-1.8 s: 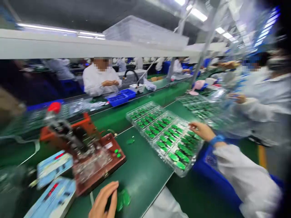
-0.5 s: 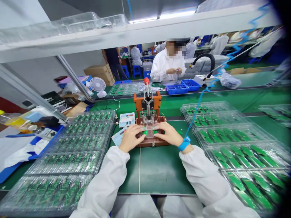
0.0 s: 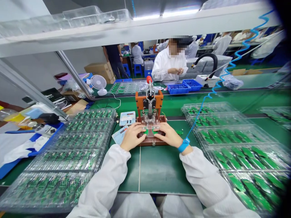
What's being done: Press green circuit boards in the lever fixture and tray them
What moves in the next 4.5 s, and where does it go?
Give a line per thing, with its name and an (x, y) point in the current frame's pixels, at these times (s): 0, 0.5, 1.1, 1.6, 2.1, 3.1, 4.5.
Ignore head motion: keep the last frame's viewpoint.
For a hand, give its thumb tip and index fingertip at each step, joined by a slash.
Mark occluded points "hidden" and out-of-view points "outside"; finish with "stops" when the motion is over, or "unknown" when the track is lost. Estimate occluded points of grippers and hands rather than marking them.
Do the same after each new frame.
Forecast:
red-handled fixture lever: (149, 80) (149, 80) (149, 80) (148, 101) (150, 109) (151, 110) (151, 112)
left hand: (145, 134)/(146, 132) (149, 148)/(151, 140) (156, 158)/(158, 151) (155, 155)/(158, 152) (156, 156)/(159, 153) (131, 140)/(131, 121) (125, 127)/(124, 116)
right hand: (154, 135)/(153, 131) (155, 135)/(153, 132) (156, 70)/(154, 76) (152, 103)/(142, 94) (153, 123)/(146, 115) (150, 126)/(147, 116) (149, 127)/(147, 116)

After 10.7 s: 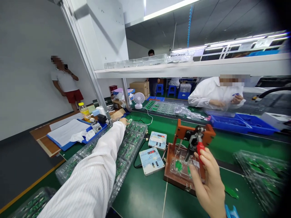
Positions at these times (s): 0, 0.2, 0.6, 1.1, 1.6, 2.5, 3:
bunch of green circuit boards: hidden (126, 121) (165, 200) outside outside (183, 214) (183, 214)
right hand: (191, 166)/(196, 153) (199, 181)/(215, 166) (185, 215)/(179, 191) outside/(180, 210) outside/(186, 209) (224, 174)/(221, 155) (203, 164)/(195, 147)

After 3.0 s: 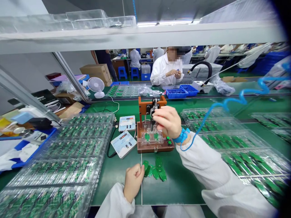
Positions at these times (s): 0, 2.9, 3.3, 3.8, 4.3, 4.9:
red-handled fixture lever: (157, 118) (154, 85) stops
green circuit board: hidden hidden hidden (148, 168) (148, 142) (149, 139)
green circuit board: hidden hidden hidden (160, 165) (164, 141) (159, 139)
left hand: (142, 166)/(135, 177) (170, 187)/(176, 186) (159, 187)/(162, 189) (143, 169)/(149, 165) (145, 147)/(147, 144) (147, 140)/(149, 138)
right hand: (158, 129)/(151, 118) (243, 141)/(239, 141) (169, 172)/(166, 170) (159, 166)/(157, 160) (162, 144)/(160, 139) (157, 140)/(155, 138)

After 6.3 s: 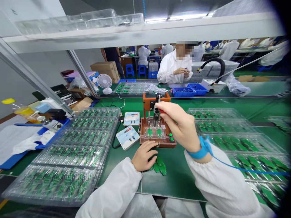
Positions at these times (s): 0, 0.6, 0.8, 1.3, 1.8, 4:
left hand: (155, 156)/(159, 154) (151, 151)/(151, 151) (138, 135)/(137, 128) (133, 140)/(135, 123) (130, 141)/(131, 122) unknown
right hand: (163, 114)/(154, 104) (158, 126)/(154, 117) (157, 127)/(154, 118) (157, 127)/(154, 118) (157, 127)/(154, 118) (159, 124)/(154, 117)

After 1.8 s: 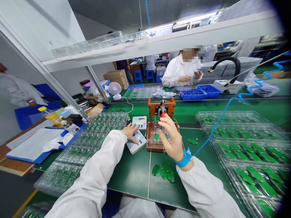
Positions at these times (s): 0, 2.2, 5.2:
red-handled fixture lever: (163, 117) (163, 118) (163, 88)
right hand: (161, 131)/(157, 122) (163, 129)/(158, 121) (164, 79)/(157, 79)

